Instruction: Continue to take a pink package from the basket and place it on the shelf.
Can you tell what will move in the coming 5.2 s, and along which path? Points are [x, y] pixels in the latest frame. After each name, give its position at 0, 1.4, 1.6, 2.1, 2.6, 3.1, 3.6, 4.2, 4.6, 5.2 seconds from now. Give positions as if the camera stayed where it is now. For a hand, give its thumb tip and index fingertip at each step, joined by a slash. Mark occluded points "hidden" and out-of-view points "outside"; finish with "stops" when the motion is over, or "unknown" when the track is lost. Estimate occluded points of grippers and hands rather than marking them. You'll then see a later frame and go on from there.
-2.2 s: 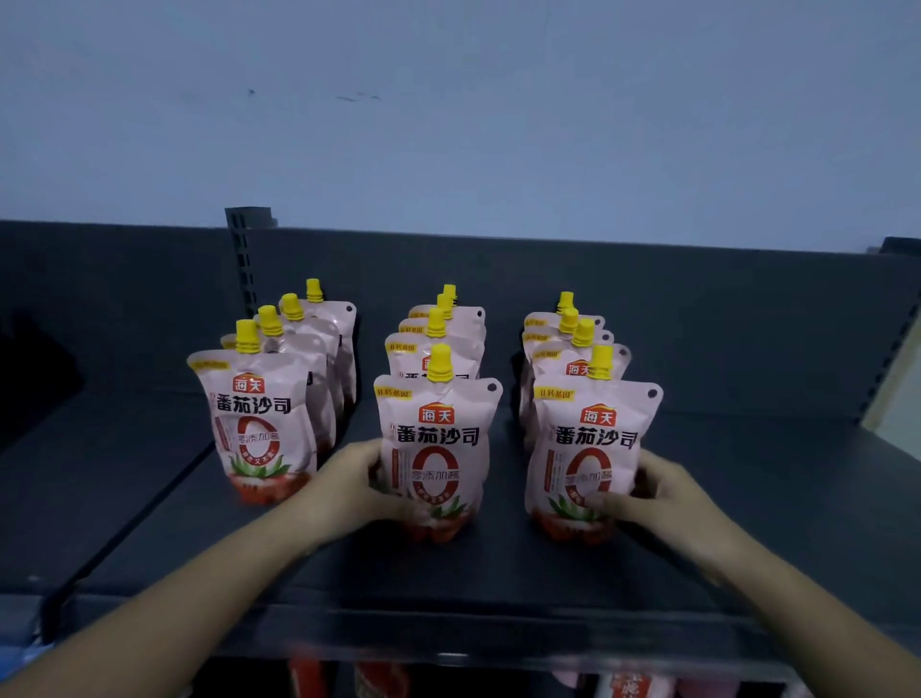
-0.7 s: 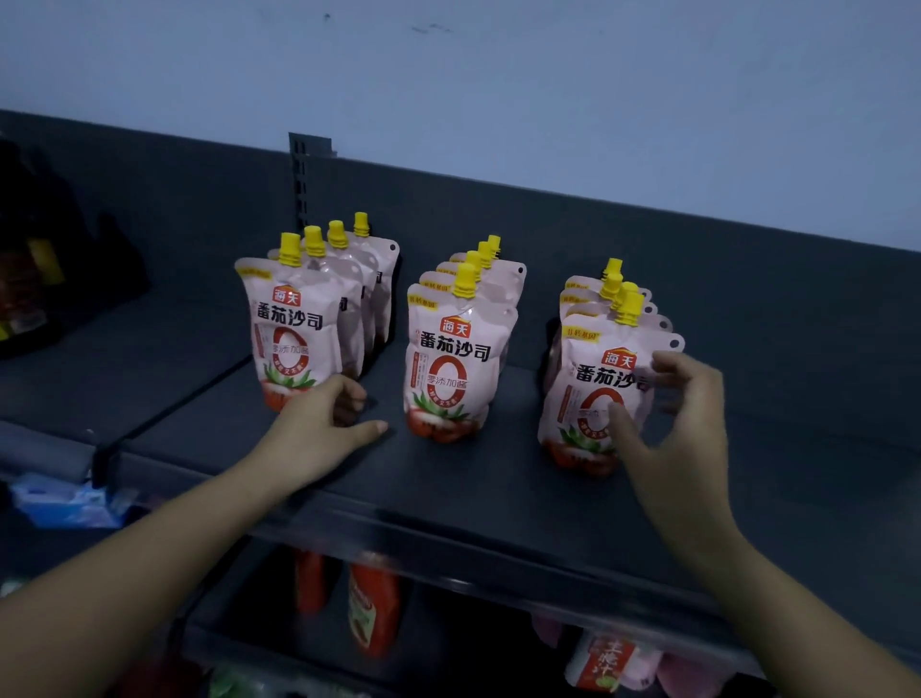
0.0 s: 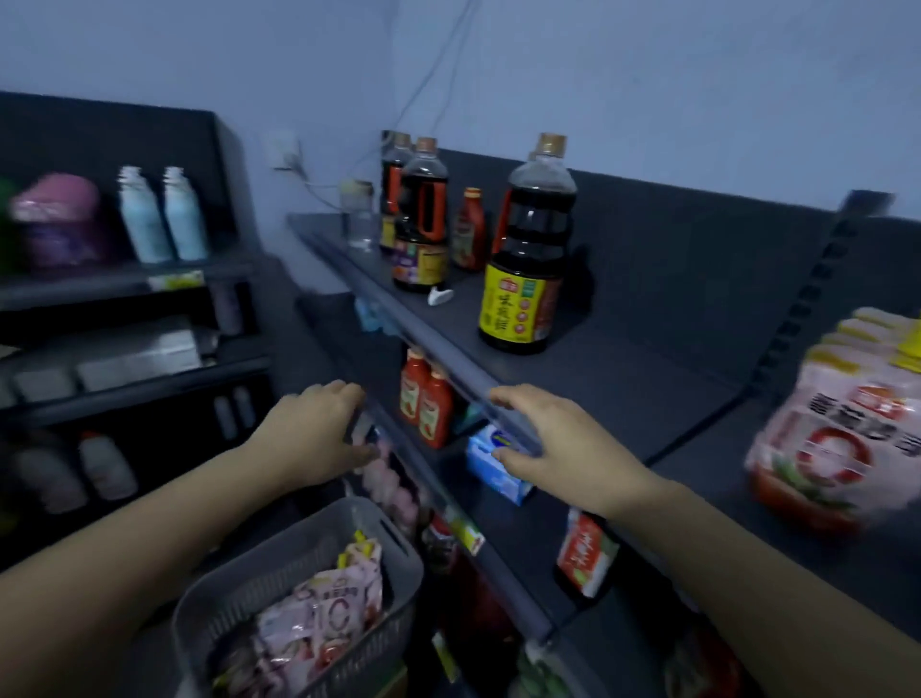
pink ketchup pouch: hidden hidden hidden [292, 685] [285, 691] [288, 684] [287, 623] [277, 673] [288, 674] [266, 586]
pink ketchup pouch: hidden [310, 571] [310, 571] [326, 598] [326, 601] [329, 591] [351, 590] [347, 590] [328, 583] [310, 534]
left hand: [385, 442]/[366, 395] [250, 595]/[245, 597] [267, 630]/[263, 634] [289, 690]/outside [254, 696]/[232, 682] [265, 678]/[259, 681] [277, 631]/[273, 639] [290, 655]/[259, 696] [303, 669]/[297, 675] [282, 580]/[285, 587]
right hand: [488, 439]/[478, 379] [315, 554]/[306, 544] [338, 589]/[340, 586] [334, 626]/[352, 615] [326, 622]/[353, 614] [336, 623]/[340, 619] [358, 616]/[363, 617] [357, 618]/[357, 612] [337, 601]/[339, 604] [320, 560]/[313, 562]

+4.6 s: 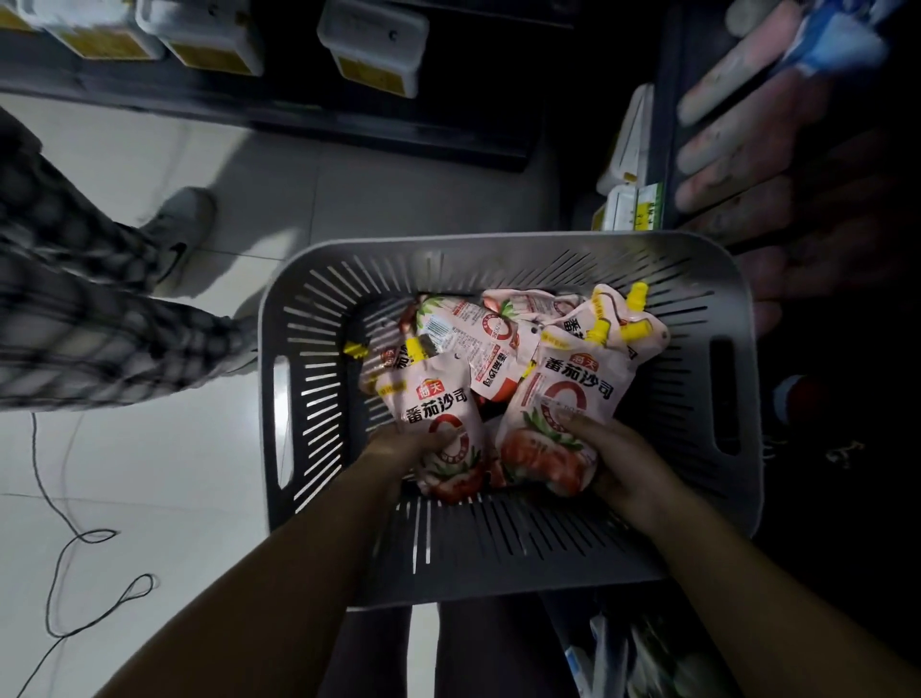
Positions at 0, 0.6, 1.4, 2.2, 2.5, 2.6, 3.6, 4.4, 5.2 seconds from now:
pink ketchup pouch: [436, 425] [450, 443] hidden hidden hidden hidden hidden hidden hidden
pink ketchup pouch: [561, 410] [634, 430] hidden hidden hidden hidden hidden hidden hidden
left hand: [456, 441]/[447, 434] [490, 471]/[487, 426] unknown
right hand: [551, 417]/[547, 404] [600, 461]/[569, 407] unknown

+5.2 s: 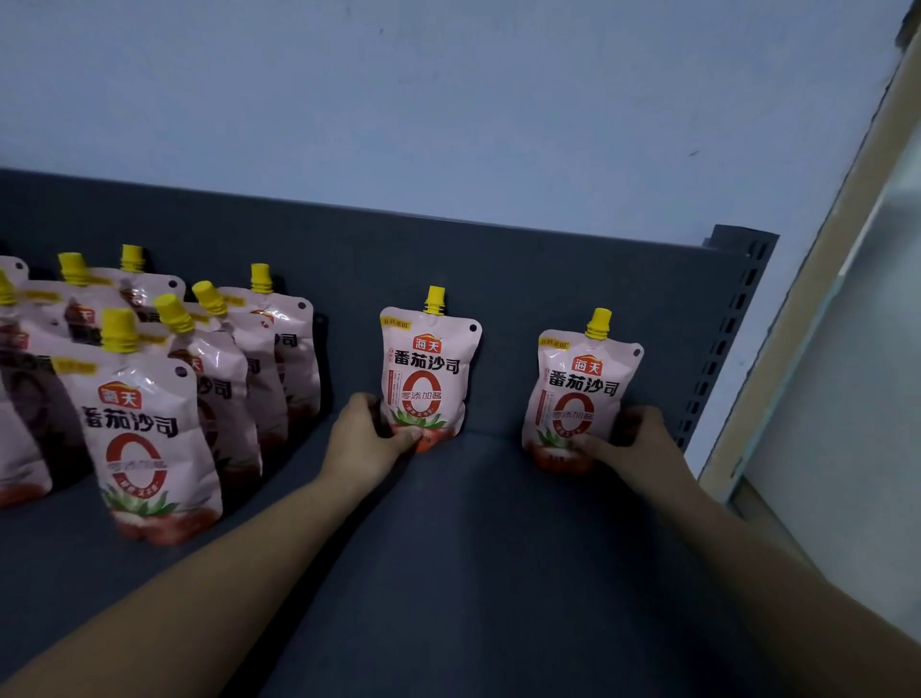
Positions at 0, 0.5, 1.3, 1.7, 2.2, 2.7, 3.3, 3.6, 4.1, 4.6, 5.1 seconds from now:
left hand: [417, 430]/[381, 399] [298, 510]/[288, 498] unknown
right hand: [577, 437]/[615, 412] [381, 452]/[374, 429] unknown

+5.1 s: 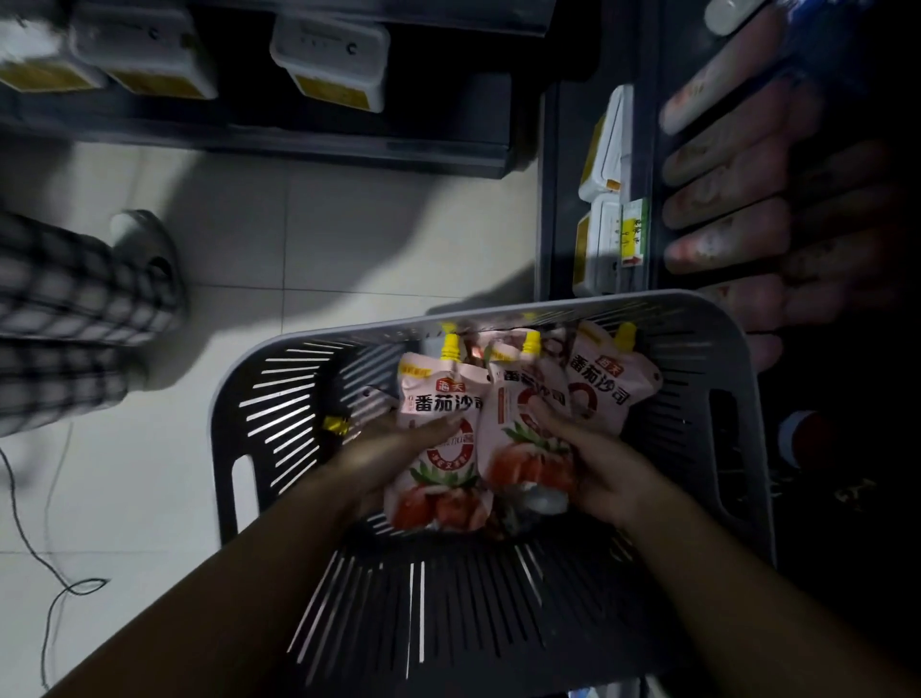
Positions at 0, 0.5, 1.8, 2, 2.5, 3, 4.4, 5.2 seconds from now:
pink ketchup pouch: [440, 442] [448, 463] hidden hidden hidden hidden hidden hidden
left hand: [459, 430]/[467, 424] [461, 471]/[474, 476] unknown

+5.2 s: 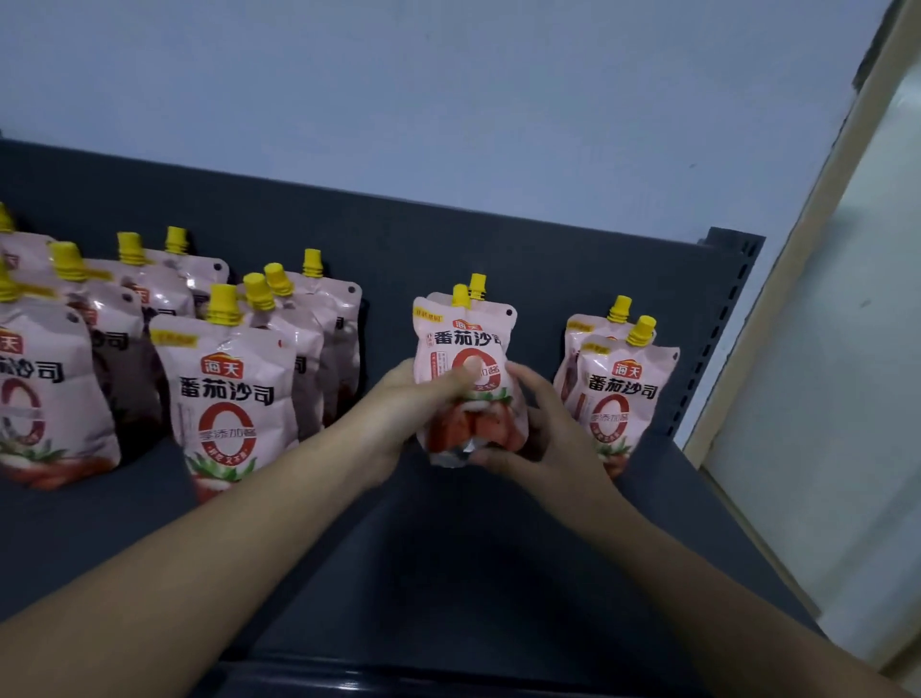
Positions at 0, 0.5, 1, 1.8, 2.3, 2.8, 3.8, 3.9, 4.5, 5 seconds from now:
pink ketchup pouch: [468, 377] [451, 361] [452, 372] [461, 380] [467, 392] [466, 377] [428, 400] [428, 400] hidden hidden
left hand: [484, 375]/[486, 370] [461, 458]/[409, 313] [423, 420]/[436, 322] [465, 451]/[424, 327] [443, 466]/[444, 344] [431, 423]/[430, 363] outside outside unknown
right hand: [469, 454]/[495, 360] [469, 428]/[482, 368] [485, 429]/[480, 379] [496, 430]/[495, 369] [471, 454]/[483, 376] [463, 422]/[480, 372] outside outside unknown

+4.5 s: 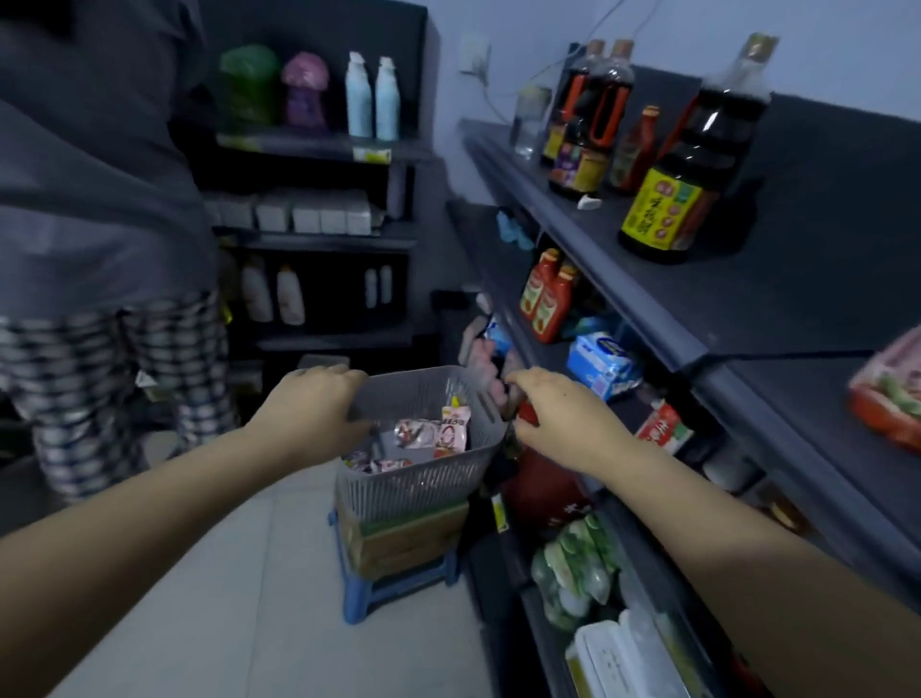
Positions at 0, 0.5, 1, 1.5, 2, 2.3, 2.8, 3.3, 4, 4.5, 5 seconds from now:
pink ketchup pouch: [377, 465] [377, 465] [377, 465] [377, 465] [379, 465] [379, 465] [389, 441] [396, 345] [429, 265] [663, 322] hidden
pink ketchup pouch: [452, 432] [452, 432] [452, 432] [452, 432] [451, 429] [451, 429] [438, 416] [441, 332] [487, 290] [769, 385] hidden
left hand: [382, 416]/[371, 384] [381, 376]/[373, 363] [367, 384]/[364, 381] [379, 432]/[375, 441] [386, 455]/[390, 466] [388, 448]/[388, 468] [397, 430]/[391, 438] [408, 335]/[409, 348] [436, 275]/[452, 274] [677, 341]/[707, 352] unknown
right hand: [512, 416]/[507, 383] [470, 370]/[460, 359] [439, 377]/[437, 369] [446, 423]/[449, 426] [447, 441]/[453, 444] [444, 432]/[452, 437] [436, 427]/[435, 420] [437, 324]/[431, 342] [479, 295]/[483, 287] [727, 381]/[755, 383] unknown

